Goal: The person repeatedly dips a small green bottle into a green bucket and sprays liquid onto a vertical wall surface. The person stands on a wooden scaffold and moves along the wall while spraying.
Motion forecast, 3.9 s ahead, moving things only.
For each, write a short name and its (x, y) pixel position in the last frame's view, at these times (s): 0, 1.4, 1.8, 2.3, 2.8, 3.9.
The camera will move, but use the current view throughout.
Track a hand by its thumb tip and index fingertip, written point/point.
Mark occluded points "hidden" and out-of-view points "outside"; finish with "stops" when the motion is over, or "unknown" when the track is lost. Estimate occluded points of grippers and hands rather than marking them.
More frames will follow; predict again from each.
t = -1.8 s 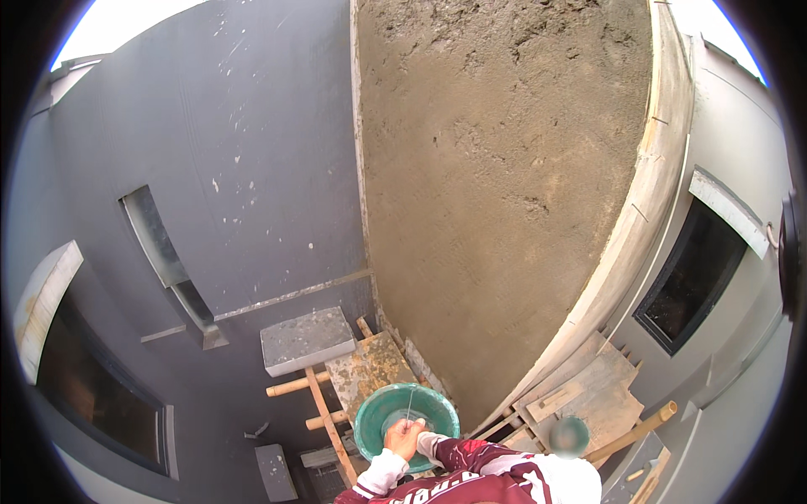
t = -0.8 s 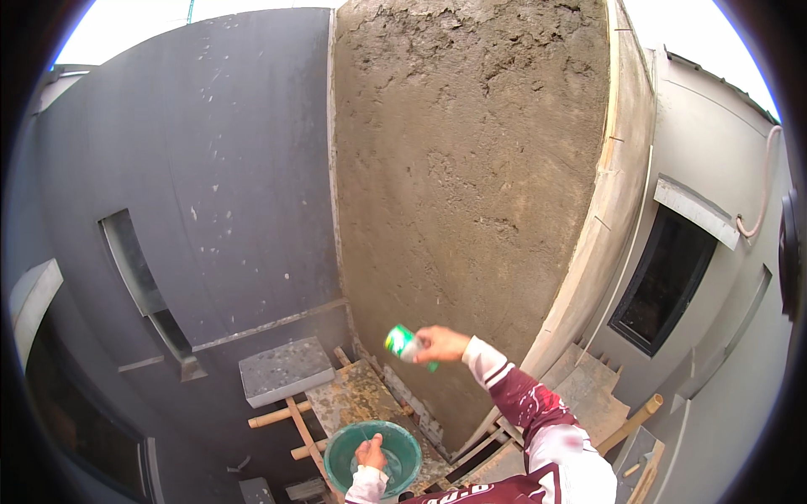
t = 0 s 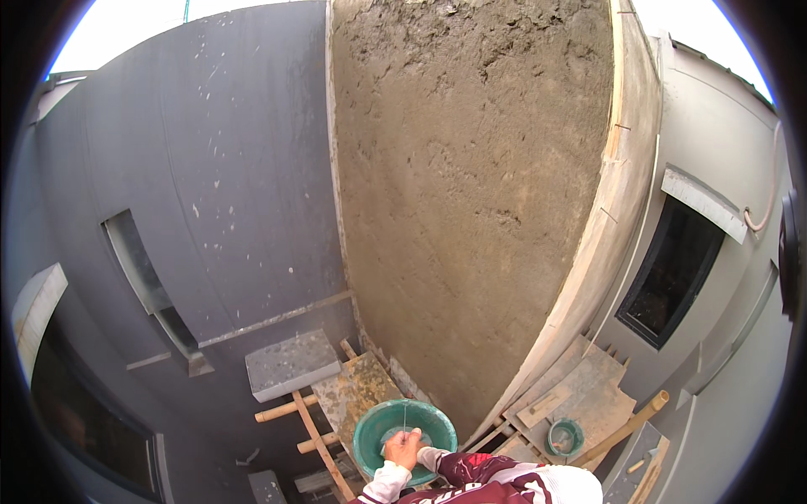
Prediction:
green plastic bucket: (405, 441) (409, 435) (418, 432) (380, 445) (393, 450) (382, 457)
cut plastic bottle with green label: hidden hidden hidden (465, 223) (415, 403) (454, 332)
left hand: (415, 430)/(414, 441) (410, 427)/(409, 438) (414, 428)/(415, 436) (388, 427)/(391, 437) (396, 430)/(397, 443) (398, 435)/(397, 449)
right hand: (398, 458)/(399, 444) (401, 446)/(396, 434) (404, 443)/(407, 430) (465, 256)/(470, 239) (422, 414)/(422, 396) (450, 352)/(458, 339)

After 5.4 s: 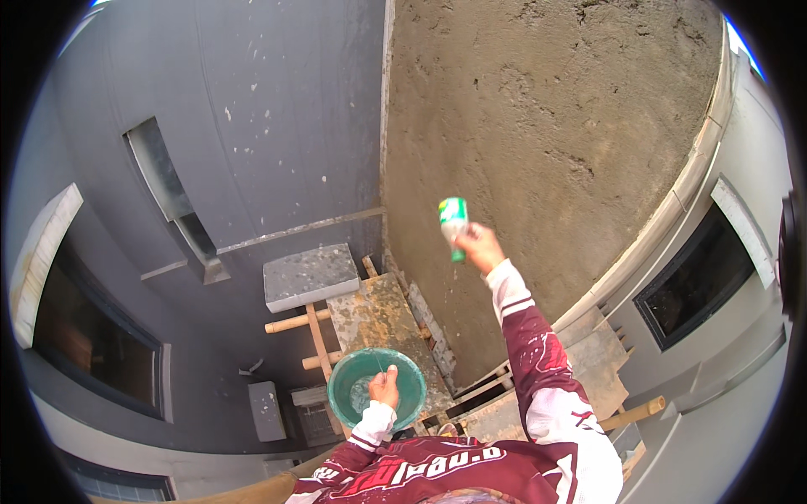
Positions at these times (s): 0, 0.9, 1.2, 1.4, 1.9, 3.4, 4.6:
green plastic bucket: (377, 392) (407, 358) (410, 364) (400, 379) (346, 400) (391, 384) (401, 363)
cut plastic bottle with green label: (454, 224) (399, 365) (398, 365) (405, 366) (439, 182) (411, 373) (399, 368)
left hand: (392, 368)/(390, 385) (429, 382)/(414, 394) (426, 378)/(413, 390) (405, 371)/(397, 384) (366, 383)/(363, 395) (399, 376)/(391, 385) (420, 370)/(409, 383)
right hand: (453, 248)/(453, 242) (411, 365)/(411, 359) (405, 378)/(412, 362) (408, 384)/(418, 363) (432, 202)/(440, 198) (414, 382)/(420, 371) (408, 370)/(411, 360)

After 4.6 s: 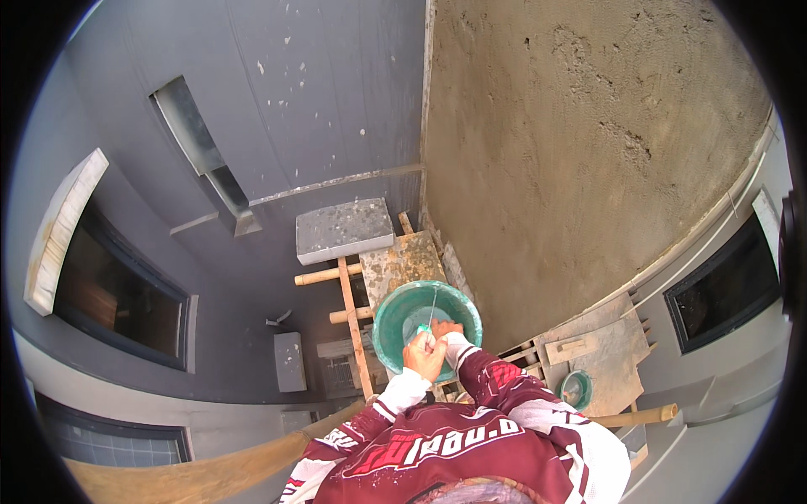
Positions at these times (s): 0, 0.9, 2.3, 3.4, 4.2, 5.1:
green plastic bucket: (426, 330) (378, 358) (410, 359) (440, 332) (390, 361) (419, 339)
cut plastic bottle with green label: (424, 331) (481, 172) (439, 334) (432, 338) (449, 323) (412, 338)
left hand: (445, 339)/(432, 351) (407, 342)/(400, 353) (420, 345)/(413, 356) (459, 350)/(445, 361) (407, 353)/(398, 362) (431, 343)/(418, 355)
right hand: (432, 335)/(436, 324) (477, 187)/(476, 190) (439, 339)/(446, 330) (440, 338)/(442, 333) (449, 329)/(452, 325) (421, 345)/(421, 333)

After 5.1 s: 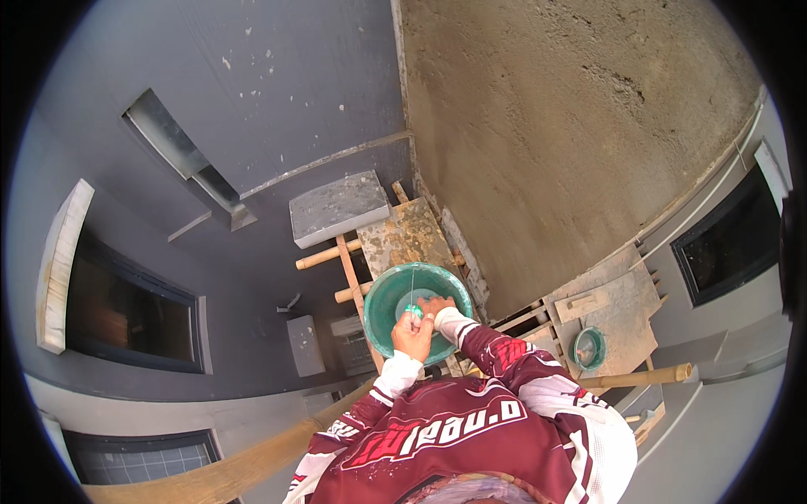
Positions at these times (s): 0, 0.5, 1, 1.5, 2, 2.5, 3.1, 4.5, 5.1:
green plastic bucket: (417, 314) (440, 311) (393, 333) (422, 313) (460, 308) (419, 322) (421, 304) (373, 335) (411, 311)
cut plastic bottle with green label: (415, 311) (430, 310) (495, 176) (416, 308) (445, 309) (547, 143) (425, 296) (448, 137) (412, 305)
left hand: (429, 317)/(418, 330) (443, 314)/(430, 326) (414, 317)/(404, 330) (426, 313)/(412, 328) (464, 319)/(448, 330) (444, 315)/(429, 327) (441, 321)/(426, 333) (395, 316)/(389, 330) (425, 316)/(414, 329)
right hand: (424, 317)/(424, 304) (432, 325)/(436, 305) (491, 194)/(494, 188) (428, 321)/(428, 302) (443, 322)/(448, 304) (538, 171)/(536, 159) (441, 310)/(440, 292) (447, 149)/(450, 154) (429, 316)/(426, 296)

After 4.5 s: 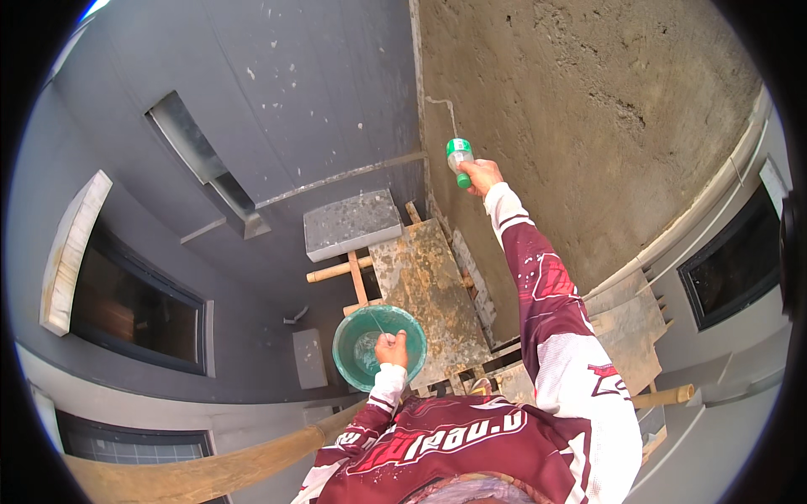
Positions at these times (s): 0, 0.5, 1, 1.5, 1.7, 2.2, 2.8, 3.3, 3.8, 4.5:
green plastic bucket: (380, 348) (418, 326) (450, 312) (423, 352) (392, 348) (372, 347) (427, 321) (452, 329) (432, 344) (389, 345)
cut plastic bottle with green label: (460, 160) (419, 322) (437, 319) (448, 329) (499, 257) (487, 311) (420, 329) (426, 332) (460, 324) (546, 351)
left hand: (402, 331)/(396, 344) (432, 330)/(420, 343) (471, 347)/(453, 355) (422, 340)/(413, 353) (404, 333)/(396, 346) (370, 337)/(365, 352) (423, 340)/(409, 358) (459, 361)/(439, 372) (422, 335)/(412, 349) (374, 336)/(372, 348)
right hand: (458, 171)/(462, 177) (435, 333)/(433, 313) (449, 319)/(451, 310) (449, 344)/(460, 329) (498, 266)/(504, 266) (487, 327)/(501, 308) (430, 324)/(431, 319) (440, 346)/(441, 328) (459, 345)/(472, 328) (540, 364)/(557, 352)

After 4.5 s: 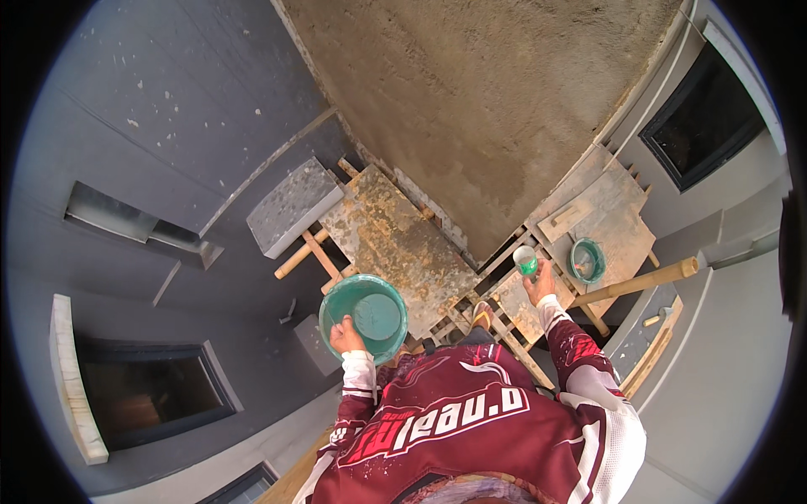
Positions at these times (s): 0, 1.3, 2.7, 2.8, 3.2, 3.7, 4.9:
green plastic bucket: (363, 319) (387, 288) (385, 317) (370, 320) (372, 319) (447, 298) (573, 277)
cut plastic bottle with green label: (527, 263) (397, 290) (447, 262) (453, 224) (431, 245) (453, 290) (579, 270)
left hand: (346, 316)/(349, 329) (385, 301)/(380, 319) (382, 303)/(380, 315) (373, 305)/(372, 317) (366, 308)/(366, 320) (438, 290)/(432, 287) (571, 283)/(565, 282)
right hand: (526, 279)/(539, 261) (419, 299)/(414, 283) (449, 277)/(458, 268) (454, 235)/(464, 231) (436, 264)/(444, 244) (465, 304)/(467, 280) (695, 249)/(701, 256)

